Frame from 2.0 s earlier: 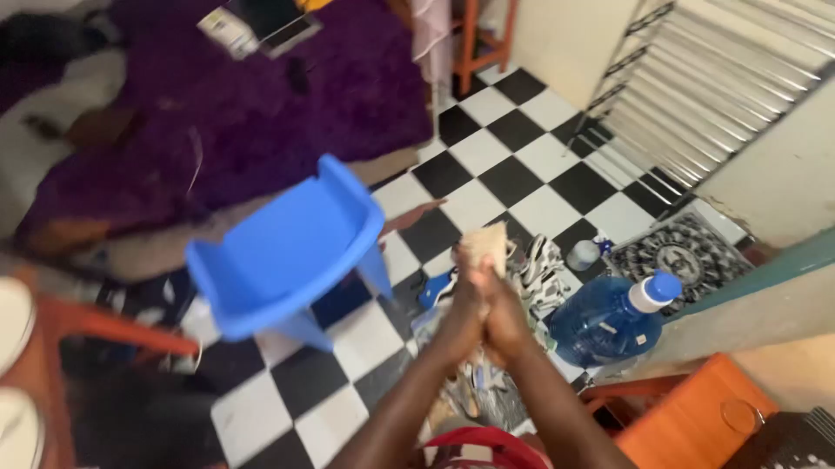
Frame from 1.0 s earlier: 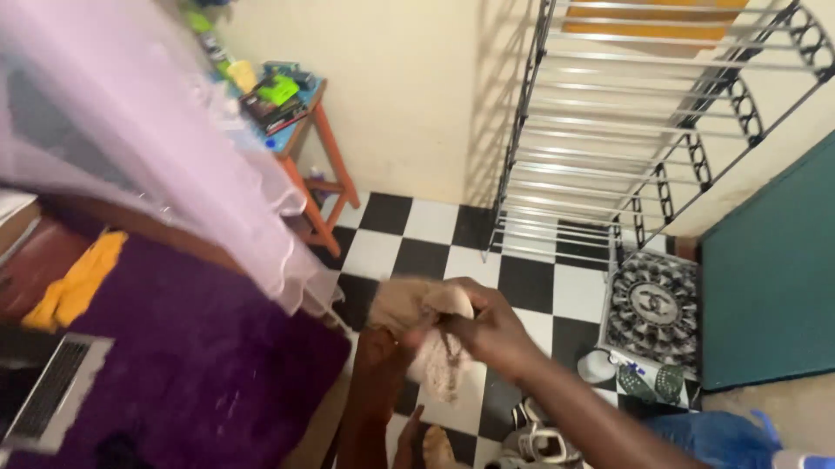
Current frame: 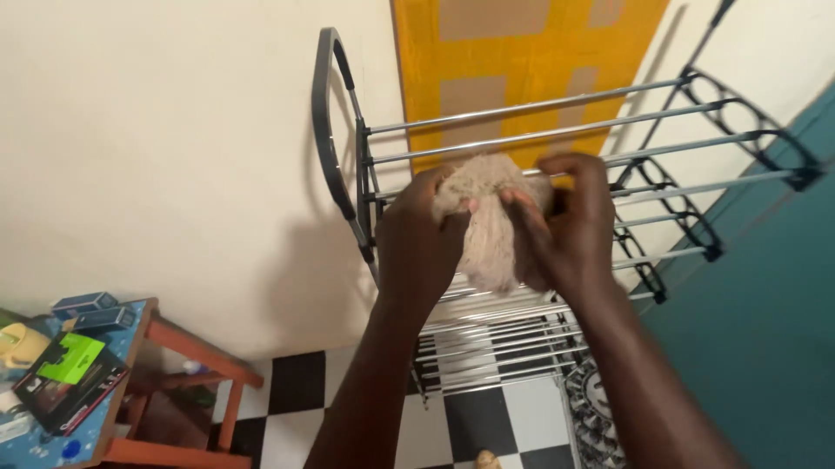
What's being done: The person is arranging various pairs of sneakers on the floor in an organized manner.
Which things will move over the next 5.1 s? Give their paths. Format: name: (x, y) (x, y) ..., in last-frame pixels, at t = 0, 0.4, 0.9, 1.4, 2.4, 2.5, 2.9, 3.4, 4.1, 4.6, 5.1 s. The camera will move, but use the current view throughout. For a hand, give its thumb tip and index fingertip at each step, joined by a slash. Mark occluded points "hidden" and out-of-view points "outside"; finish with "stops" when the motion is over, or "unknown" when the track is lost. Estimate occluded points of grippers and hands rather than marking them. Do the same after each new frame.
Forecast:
beige cloth: (489, 219) (514, 223) (530, 279) stops
grey sneaker with white laces: hidden hidden hidden outside outside outside outside outside (636, 462) (613, 387) (614, 319)
left hand: (472, 197)/(452, 179) (504, 204)/(492, 162) outside unknown
right hand: (509, 192)/(551, 163) (508, 157)/(534, 167) (816, 200)/outside outside outside outside outside outside outside/(643, 468) (586, 396)/(584, 392) (590, 338)/(590, 341)

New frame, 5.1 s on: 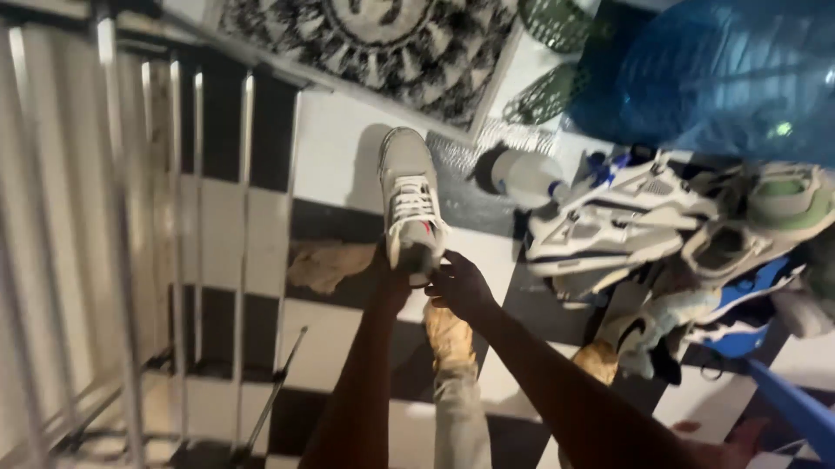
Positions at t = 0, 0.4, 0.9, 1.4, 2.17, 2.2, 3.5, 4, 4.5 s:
beige cloth: (326, 263) (326, 263) (326, 263) (317, 264) (376, 291) (368, 307) (146, 302) stops
grey sneaker with white laces: (411, 202) (419, 191) (421, 167) stops
grey sneaker with white laces: (737, 250) (737, 250) (737, 250) (737, 250) (737, 250) (737, 250) (737, 250) (737, 250) (727, 231)
left hand: (412, 261)/(396, 239) (407, 233)/(394, 217) (363, 263)/(348, 246) (338, 245)/(339, 252) (353, 376)/(337, 335) (334, 383)/(316, 334) outside (788, 392)/(774, 391) (724, 270)/(704, 235)
right hand: (430, 282)/(435, 262) (455, 264)/(445, 261) (421, 270)/(413, 270) (433, 262)/(428, 262) (368, 318)/(379, 302) (366, 345)/(378, 324) (575, 368)/(585, 331) (712, 374)/(713, 355) (776, 357)/(763, 343)

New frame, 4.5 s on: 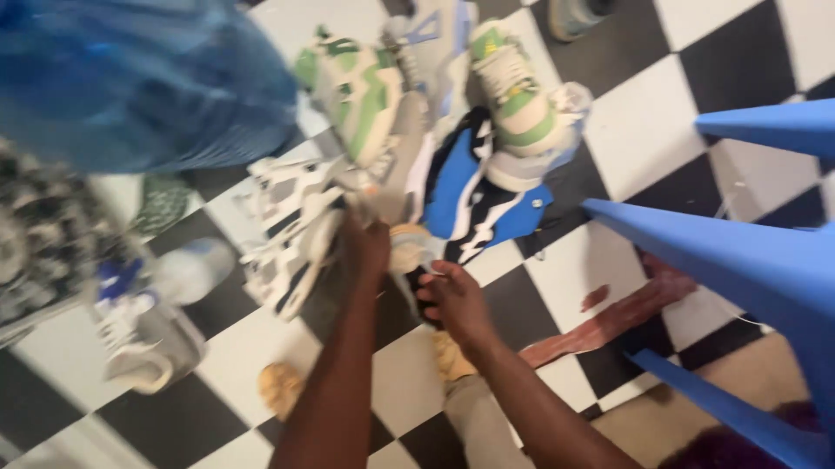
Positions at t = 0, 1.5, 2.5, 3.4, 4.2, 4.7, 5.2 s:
grey sneaker with white laces: (395, 163) (240, 401) (76, 357) (52, 385) (84, 376) stops
spray bottle with blue trigger: (183, 274) (183, 274) (183, 274) (183, 274) (208, 363) (242, 446) outside
left hand: (382, 219)/(352, 202) outside (71, 390)/(75, 398) (28, 442)/(37, 441) (155, 463)/(121, 437) outside outside
right hand: (431, 278)/(432, 265) (244, 353)/(259, 338) (124, 379)/(130, 347) (123, 343)/(172, 309) outside/(155, 437) outside outside

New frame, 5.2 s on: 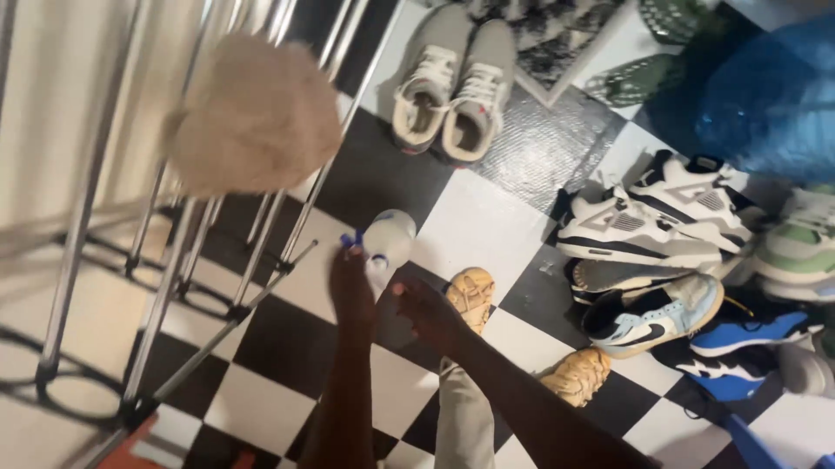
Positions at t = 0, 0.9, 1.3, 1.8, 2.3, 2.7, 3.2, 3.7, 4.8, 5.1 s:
white, grey and black sneaker: (633, 234) (633, 234) (633, 234) (654, 255) (651, 271) (602, 236) (561, 150) (563, 121) stops
white, grey and black sneaker: (691, 198) (691, 198) (691, 198) (691, 198) (691, 198) (691, 198) (691, 198) (691, 198) (678, 227) (667, 226)
left hand: (361, 251)/(373, 255) (677, 342)/(675, 306) (640, 352)/(632, 330) (646, 253)/(638, 226) (638, 314)/(622, 298) (585, 284)/(577, 285) (502, 164)/(499, 150) (538, 194)/(540, 186) (599, 245)/(600, 237) (586, 253)/(586, 246)
right hand: (397, 290)/(393, 285) (637, 331)/(622, 328) (765, 367)/(736, 359) (751, 331)/(707, 319) (714, 292)/(694, 290) (595, 261)/(609, 252) (561, 188)/(582, 161) (554, 181)/(574, 153) (641, 214)/(648, 203) (624, 266)/(628, 253)

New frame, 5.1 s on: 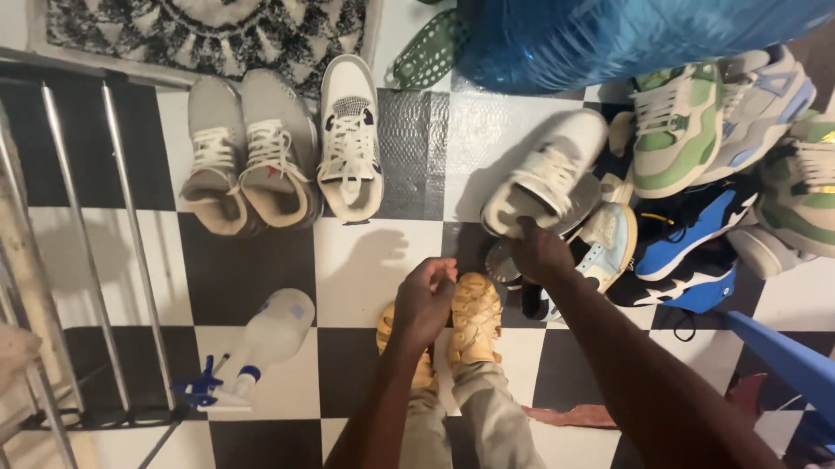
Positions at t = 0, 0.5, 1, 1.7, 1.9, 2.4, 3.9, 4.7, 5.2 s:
white, grey and black sneaker: (350, 137) (350, 137) (350, 137) (350, 137) (353, 163) (343, 148) stops
white, grey and black sneaker: (548, 172) (447, 228) (436, 198) (445, 150) (431, 168) (410, 149) (406, 154) stops
light blue sneaker with black swoosh: (598, 254) (598, 254) (598, 254) (598, 254) (598, 254) (598, 254) (598, 254) (603, 308) (589, 305)
left hand: (450, 276)/(451, 263) (439, 273)/(393, 273) (445, 265)/(407, 266) (375, 238)/(367, 251) (361, 239)/(348, 257) (352, 220)/(358, 221) (382, 410)/(331, 389) (573, 349)/(557, 342) (597, 358)/(589, 345)
right hand: (522, 245)/(523, 224) (458, 305)/(464, 279) (455, 254)/(463, 247) (460, 212)/(466, 193) (439, 225)/(459, 203) (414, 223)/(420, 192) (472, 342)/(451, 334) (624, 403)/(623, 388) (616, 384)/(649, 359)

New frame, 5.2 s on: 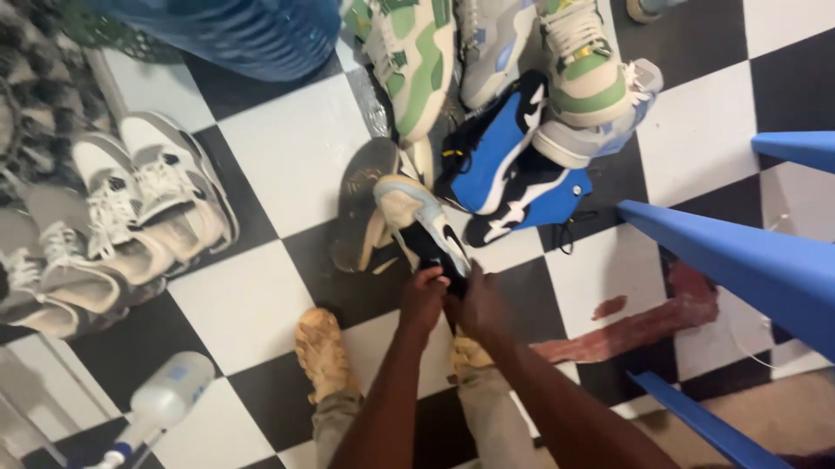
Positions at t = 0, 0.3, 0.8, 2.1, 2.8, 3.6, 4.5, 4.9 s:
light blue sneaker with black swoosh: (652, 8) (652, 8) (652, 8) (652, 8) (675, 11) (412, 137) (260, 154) (197, 120)
left hand: (443, 279)/(440, 270) (413, 236)/(402, 223) (476, 191)/(465, 169) (668, 14)/(631, 7) (651, 17)/(617, 18) (414, 185)/(390, 198) (255, 242)/(243, 238) (215, 187)/(207, 180)
right hand: (446, 297)/(473, 260) (468, 236)/(505, 199) (508, 205)/(549, 179) (692, 47)/(697, 34) (684, 45)/(693, 41) (428, 258)/(404, 214) (286, 194)/(290, 185) (227, 149)/(249, 97)

